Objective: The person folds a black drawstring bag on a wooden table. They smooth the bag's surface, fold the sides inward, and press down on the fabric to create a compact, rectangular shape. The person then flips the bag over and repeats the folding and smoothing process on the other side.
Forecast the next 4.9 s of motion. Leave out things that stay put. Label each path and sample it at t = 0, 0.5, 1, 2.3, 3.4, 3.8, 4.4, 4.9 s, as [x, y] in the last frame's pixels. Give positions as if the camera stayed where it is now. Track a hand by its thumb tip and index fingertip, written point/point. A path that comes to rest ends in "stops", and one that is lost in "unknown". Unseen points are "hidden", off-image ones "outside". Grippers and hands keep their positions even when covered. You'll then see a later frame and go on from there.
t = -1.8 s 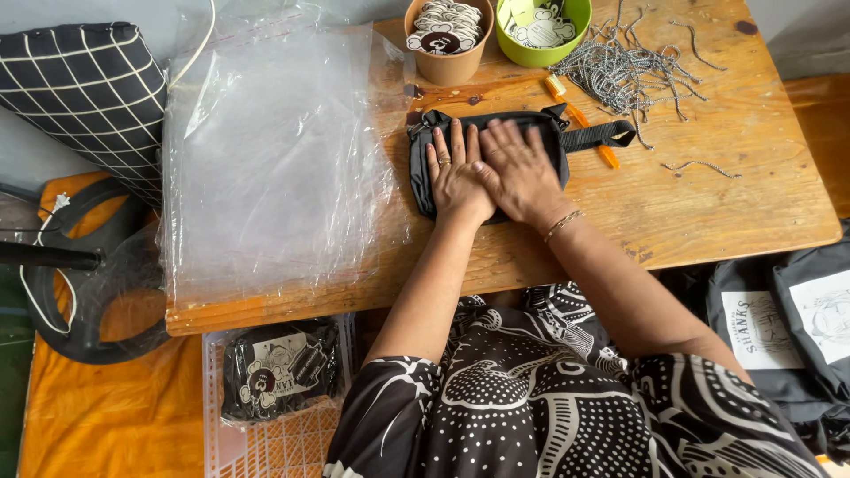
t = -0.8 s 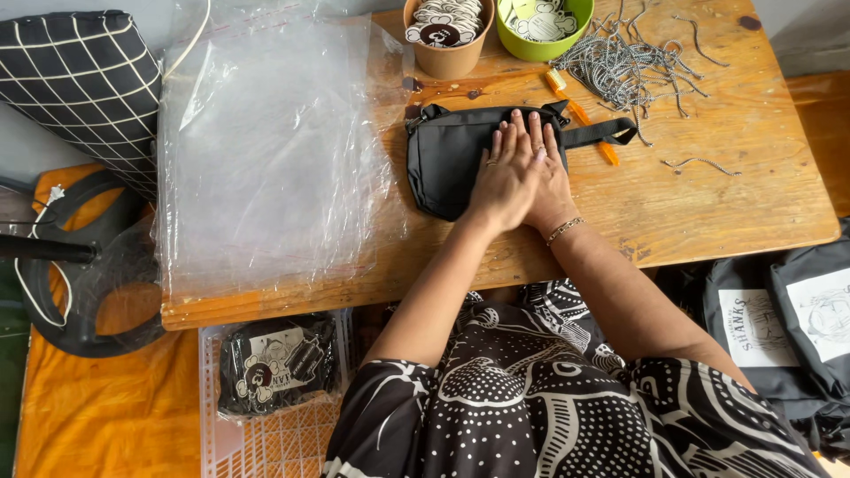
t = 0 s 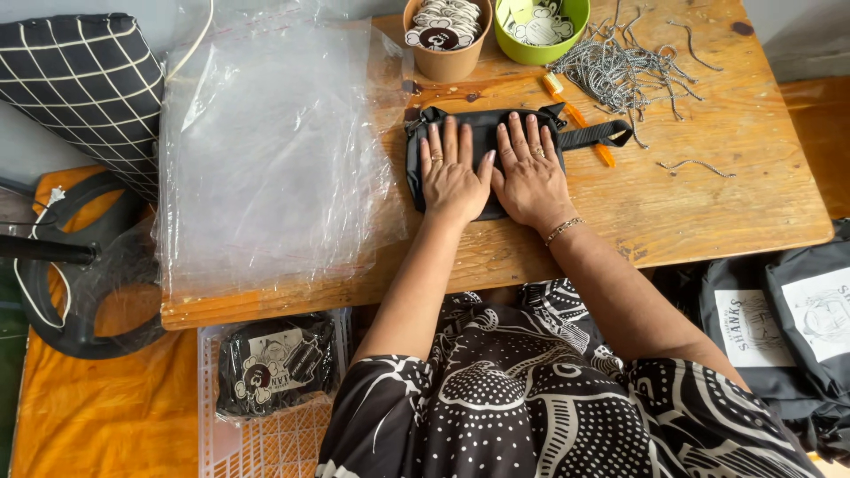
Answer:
black fabric pouch with white label: [485, 163] [485, 163] [485, 163] [484, 164] [483, 164] [486, 164] [496, 100] [484, 144]
left hand: [493, 155]/[464, 127] [509, 154]/[457, 133] [520, 155]/[486, 134] [494, 146]/[469, 128] [486, 151]/[468, 130] [490, 153]/[476, 137] [465, 181]/[430, 126] [478, 150]/[475, 129]
right hand: [489, 172]/[501, 129] [493, 171]/[503, 128] [491, 173]/[500, 129] [506, 158]/[527, 120] [509, 154]/[506, 127] [510, 133]/[497, 105] [540, 104]/[538, 94] [514, 163]/[513, 160]

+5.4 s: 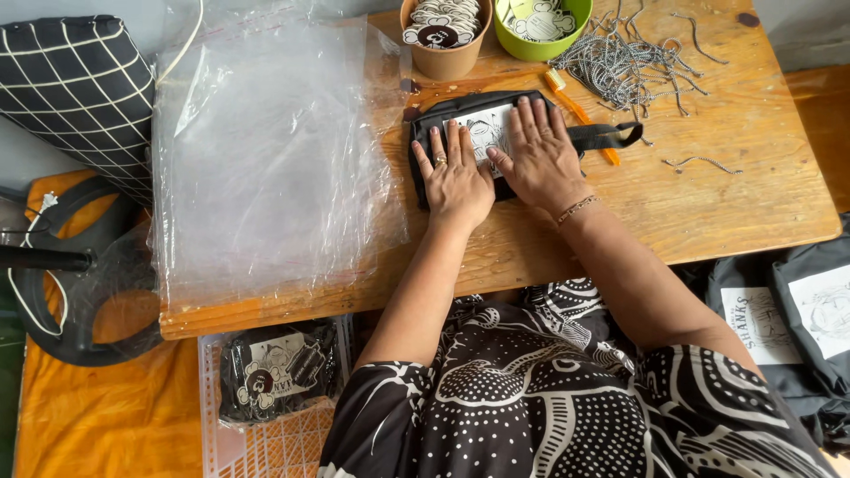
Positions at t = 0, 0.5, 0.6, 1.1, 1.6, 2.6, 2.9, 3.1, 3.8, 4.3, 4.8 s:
left hand: [487, 163]/[463, 130] [485, 162]/[462, 132] [492, 161]/[462, 129] [485, 164]/[461, 131] [489, 162]/[461, 131] [489, 163]/[464, 132] [491, 165]/[463, 129] [494, 162]/[463, 128] [522, 148]/[500, 126] [515, 165]/[501, 127] [508, 180]/[497, 130]
right hand: [486, 147]/[512, 111] [464, 140]/[478, 107] [484, 131]/[509, 97] [464, 137]/[484, 107] [482, 142]/[511, 107] [472, 142]/[505, 116] [438, 137]/[461, 115] [481, 138]/[510, 100] [513, 179]/[527, 145] [512, 185]/[523, 155] [493, 159]/[523, 133]

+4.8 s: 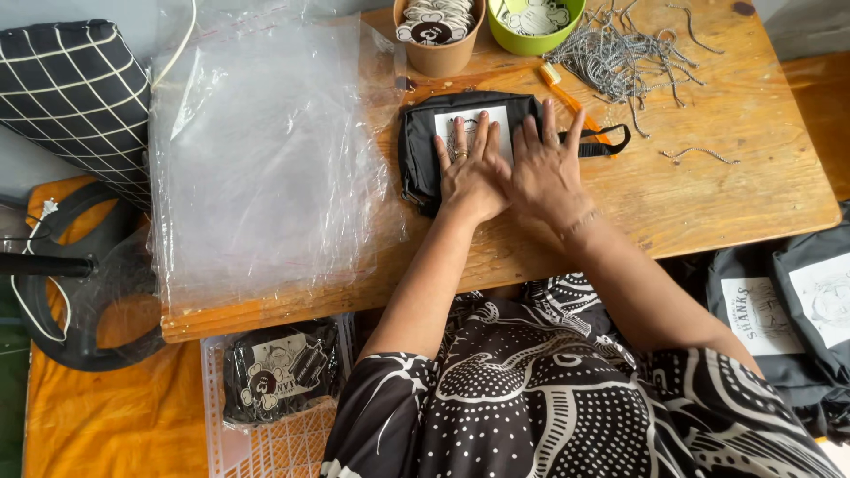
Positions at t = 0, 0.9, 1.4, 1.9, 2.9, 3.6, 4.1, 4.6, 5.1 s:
left hand: [504, 176]/[492, 126] [506, 184]/[494, 127] [506, 186]/[494, 126] [422, 134]/[439, 101] [493, 161]/[466, 125] [515, 131]/[485, 108] [518, 130]/[487, 108] [501, 134]/[460, 116] [497, 157]/[444, 142]
right hand: [488, 156]/[517, 129] [483, 146]/[517, 116] [482, 148]/[521, 124] [411, 136]/[422, 124] [497, 163]/[499, 130] [499, 180]/[502, 137] stops

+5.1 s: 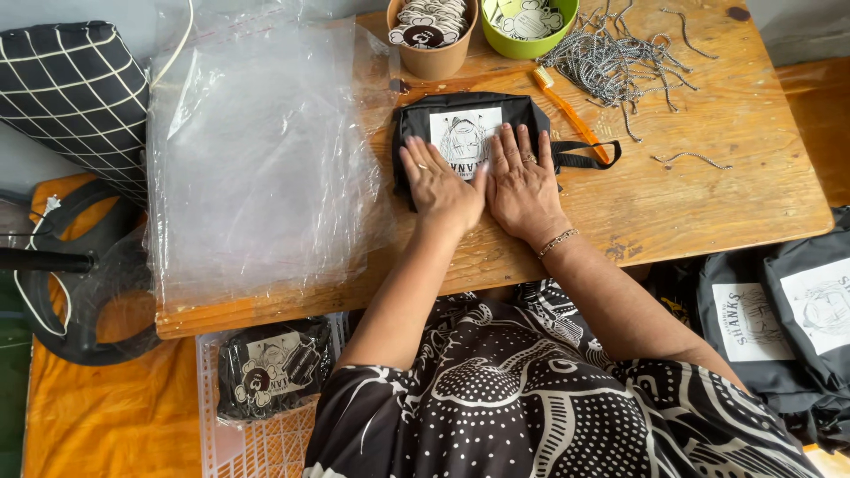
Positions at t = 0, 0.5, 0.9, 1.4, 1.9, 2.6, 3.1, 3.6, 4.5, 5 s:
left hand: [488, 158]/[436, 142] [510, 130]/[469, 106] [483, 133]/[457, 108] [467, 139]/[456, 113] [471, 148]/[453, 114] [481, 156]/[460, 115] [474, 134]/[443, 118] [488, 166]/[455, 122] [480, 154]/[453, 120] [483, 152]/[455, 120]
right hand: [486, 178]/[494, 136] [487, 179]/[494, 136] [485, 178]/[492, 137] [459, 129]/[472, 115] [464, 145]/[501, 117] [429, 126]/[449, 112] [467, 125]/[496, 115] [419, 127]/[429, 117] [417, 144]/[431, 117] [451, 121]/[461, 105]

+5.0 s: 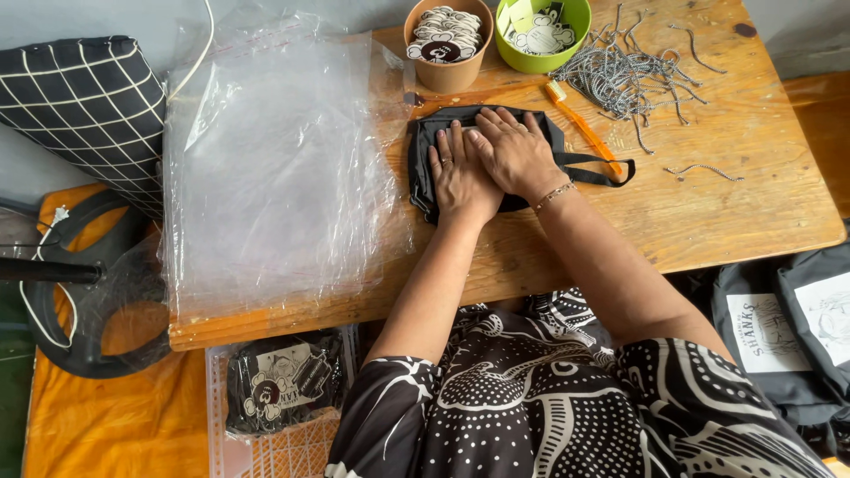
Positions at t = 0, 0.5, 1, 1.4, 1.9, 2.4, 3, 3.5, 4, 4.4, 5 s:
black fabric pouch with white label: [485, 162] [485, 164] [484, 165] [484, 164] [484, 162] [482, 167] [483, 161] [484, 162] [482, 163] [484, 163] [502, 189]
left hand: [499, 166]/[471, 135] [489, 172]/[474, 132] [493, 159]/[463, 133] [496, 161]/[464, 132] [539, 159]/[514, 137] [542, 156]/[518, 132] [511, 158]/[475, 135] [490, 174]/[458, 138] [488, 169]/[456, 138] [492, 171]/[454, 141] [492, 173]/[471, 166]
right hand: [469, 137]/[477, 121] [443, 163]/[453, 135] [478, 158]/[510, 136] [521, 185]/[524, 155] [518, 191]/[522, 153] [522, 190]/[523, 152] [516, 189]/[524, 153] [484, 172]/[489, 149] [481, 164]/[521, 133] [502, 172]/[532, 152] [529, 132]/[513, 114]

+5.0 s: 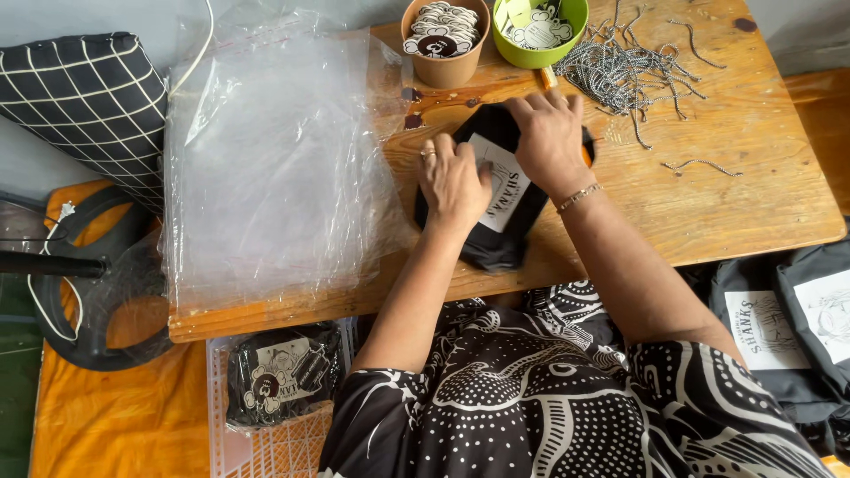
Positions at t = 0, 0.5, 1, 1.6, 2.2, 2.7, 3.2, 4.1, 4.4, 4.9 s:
black fabric pouch with white label: [497, 183] [503, 201] [504, 202] [485, 188] [491, 185] [492, 187] [495, 184] [495, 183] [500, 193] [484, 205]
orange toothbrush: [568, 114] [551, 106] [551, 106] [561, 114] [570, 121] [740, 173] [605, 93] [568, 117] stops
bunch of grey strings: [618, 73] [618, 73] [618, 73] [618, 73] [618, 73] [751, 159] [595, 75] stops
left hand: [487, 167]/[466, 160] [493, 180]/[473, 135] [495, 174]/[456, 140] [465, 168]/[420, 147] [466, 163]/[458, 146] [466, 163]/[461, 146] [474, 160]/[468, 140] [489, 180]/[474, 139] [479, 168]/[463, 172] [487, 181]/[475, 151]
right hand: [524, 126]/[508, 108] [457, 159]/[463, 135] [504, 137]/[519, 132] [507, 132]/[508, 129] [571, 160]/[576, 132] [701, 202]/[714, 196] [597, 140]/[606, 106] [476, 174]/[491, 144] [509, 180]/[505, 157] [501, 142]/[506, 134]

